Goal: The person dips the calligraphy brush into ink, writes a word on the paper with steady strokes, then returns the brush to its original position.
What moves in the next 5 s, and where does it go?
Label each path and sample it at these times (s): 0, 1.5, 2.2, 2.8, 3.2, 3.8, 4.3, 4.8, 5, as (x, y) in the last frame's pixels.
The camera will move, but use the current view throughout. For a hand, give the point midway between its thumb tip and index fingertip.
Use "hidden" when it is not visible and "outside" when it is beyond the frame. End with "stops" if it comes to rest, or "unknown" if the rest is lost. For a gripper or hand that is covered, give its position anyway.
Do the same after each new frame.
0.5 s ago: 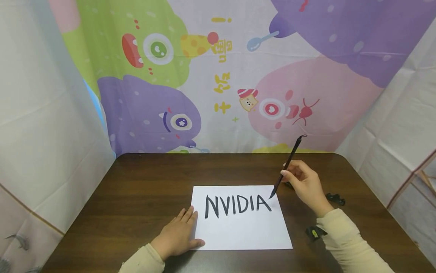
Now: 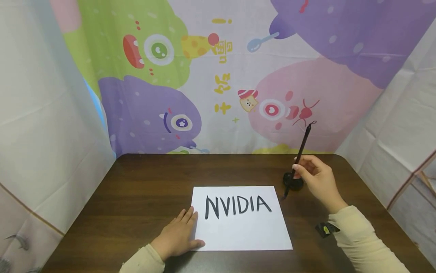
black calligraphy brush: (298, 161) (335, 160) (337, 167) (334, 179) (334, 184) (333, 187) (332, 189) stops
right hand: (289, 163) (327, 155) (327, 162) (327, 169) (326, 173) (324, 179) stops

